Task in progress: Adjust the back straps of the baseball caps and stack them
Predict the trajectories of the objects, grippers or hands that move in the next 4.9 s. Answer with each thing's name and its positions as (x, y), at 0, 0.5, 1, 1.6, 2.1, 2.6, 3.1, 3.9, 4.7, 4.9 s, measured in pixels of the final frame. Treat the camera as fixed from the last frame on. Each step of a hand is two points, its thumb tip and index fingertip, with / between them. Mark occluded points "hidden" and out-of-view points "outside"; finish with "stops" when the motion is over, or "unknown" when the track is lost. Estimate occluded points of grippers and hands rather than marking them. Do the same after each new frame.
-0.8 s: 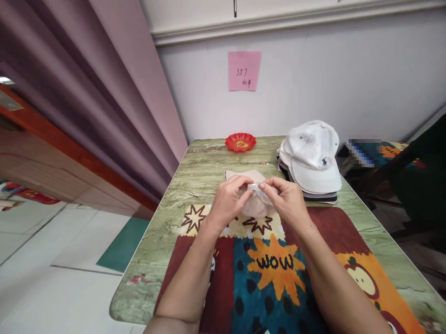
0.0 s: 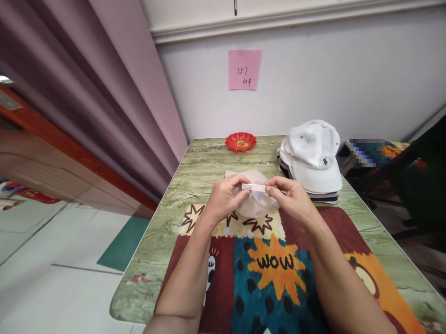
beige baseball cap: (254, 196) (250, 196) (250, 198) (250, 198) (246, 195) (240, 194) (242, 195) (253, 207) (268, 201) (270, 200)
left hand: (246, 191)/(250, 185) (249, 193)/(253, 188) (248, 186)/(250, 179) (250, 194)/(249, 194) (232, 188)/(231, 191) (222, 184)/(222, 187) (223, 206)/(226, 189) (213, 170)/(239, 171) (231, 171)/(249, 173) (237, 180)/(244, 180)
right hand: (266, 189)/(264, 193) (257, 190)/(259, 190) (259, 187)/(256, 189) (255, 193)/(255, 195) (271, 203)/(268, 195) (257, 204)/(259, 206) (269, 206)/(260, 195) (282, 169)/(263, 167) (310, 170)/(273, 164) (308, 167)/(274, 164)

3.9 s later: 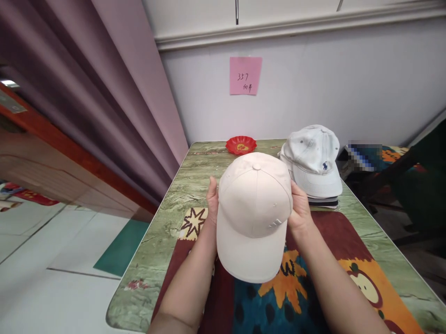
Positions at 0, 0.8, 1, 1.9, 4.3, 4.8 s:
beige baseball cap: (254, 212) (268, 205) (270, 205) (305, 120) (313, 161) (313, 161)
left hand: (214, 174)/(240, 175) (232, 175)/(249, 177) (238, 184)/(245, 184) (237, 211)/(244, 215) unknown
right hand: (283, 174)/(264, 171) (311, 175)/(274, 168) (308, 172)/(275, 168) (342, 151)/(337, 143) (273, 210)/(271, 210) (272, 212)/(269, 212)

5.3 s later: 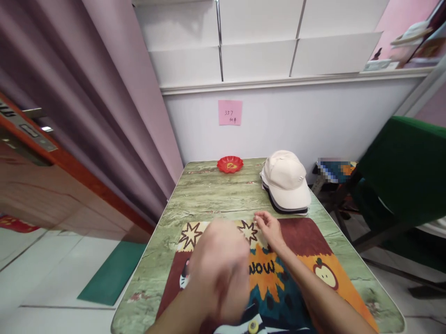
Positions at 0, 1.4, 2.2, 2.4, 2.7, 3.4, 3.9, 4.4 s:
beige baseball cap: (286, 179) (286, 179) (286, 179) (286, 179) (286, 179) (286, 176) (295, 162) (245, 195)
right hand: (255, 215)/(254, 216) (255, 190)/(258, 165) (254, 226)/(251, 223) (264, 216)/(263, 217) (300, 207)/(300, 211) (301, 198)/(301, 203) (304, 185)/(307, 186) (267, 221)/(267, 216)

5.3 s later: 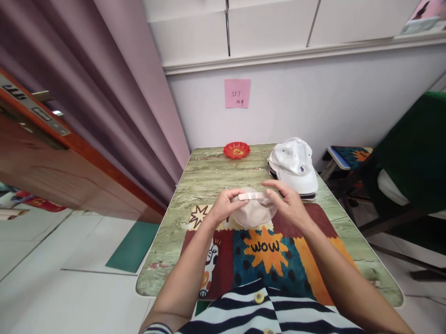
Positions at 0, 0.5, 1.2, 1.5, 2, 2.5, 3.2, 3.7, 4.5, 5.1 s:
beige baseball cap: (253, 209) (248, 211) (241, 215) (237, 212) (247, 216) (210, 171) (190, 194) stops
white cap with polo logo: (294, 164) (294, 164) (294, 164) (294, 164) (294, 164) (294, 164) (294, 164) (295, 161) (267, 202) (273, 213)
left hand: (250, 202)/(248, 203) (246, 199)/(247, 199) (230, 187)/(227, 191) (215, 163)/(219, 169) (215, 227)/(230, 231) (195, 197)/(193, 194) (179, 219)/(178, 217) (187, 225)/(186, 224) (239, 183)/(242, 187) (259, 203)/(255, 196)
right hand: (268, 191)/(264, 186) (253, 195)/(254, 201) (274, 187)/(266, 191) (261, 217)/(253, 207) (273, 190)/(268, 190) (260, 203)/(254, 203) (287, 181)/(285, 183) (304, 150)/(305, 150) (288, 185)/(288, 183) (282, 192)/(276, 186)

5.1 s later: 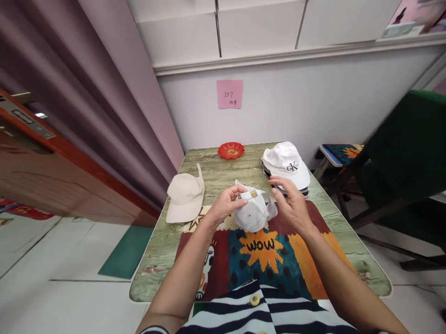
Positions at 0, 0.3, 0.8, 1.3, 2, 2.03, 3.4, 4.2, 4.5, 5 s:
white cap with polo logo: (253, 210) (253, 213) (249, 215) (251, 216) (251, 216) (251, 216) (217, 201) (180, 193) (182, 198) (183, 191)
left hand: (252, 202)/(248, 195) (249, 209)/(249, 198) (250, 200)/(246, 202) (251, 198)/(250, 201) (255, 202)/(249, 197) (253, 201)/(247, 196) (200, 205)/(200, 195) (168, 200)/(167, 197) (165, 206)/(164, 205) (195, 208)/(172, 197)
right hand: (274, 190)/(269, 184) (258, 192)/(259, 200) (252, 198)/(254, 203) (254, 200)/(255, 205) (249, 200)/(254, 204) (252, 198)/(256, 202) (259, 198)/(253, 197) (256, 208)/(251, 207) (256, 208)/(252, 208) (280, 169)/(282, 169)

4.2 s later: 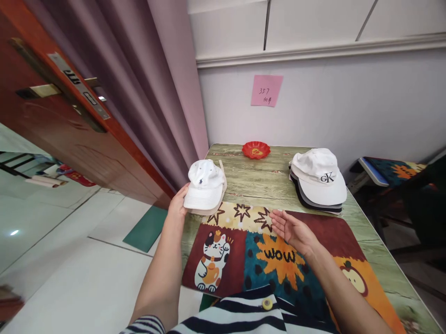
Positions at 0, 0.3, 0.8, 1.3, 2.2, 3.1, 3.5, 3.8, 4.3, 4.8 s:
white cap with CK logo: (320, 173) (320, 173) (320, 173) (317, 170) (326, 156) (289, 218) (293, 224) (294, 228) (290, 232) (280, 212)
left hand: (192, 188)/(191, 185) (189, 193)/(188, 192) (216, 200)/(196, 186) (214, 194)/(191, 182) (250, 205)/(245, 199) (292, 203)/(287, 199) (286, 215)/(287, 205) (288, 215)/(293, 206) (292, 211)/(282, 209) (262, 173)/(255, 172)
right hand: (280, 213)/(275, 211) (280, 213)/(276, 212) (315, 176)/(316, 176) (331, 161)/(328, 162) (344, 153)/(345, 156) (326, 211)/(325, 202) (295, 201)/(294, 209) (298, 203)/(298, 209) (290, 207)/(290, 213) (308, 215)/(289, 206)

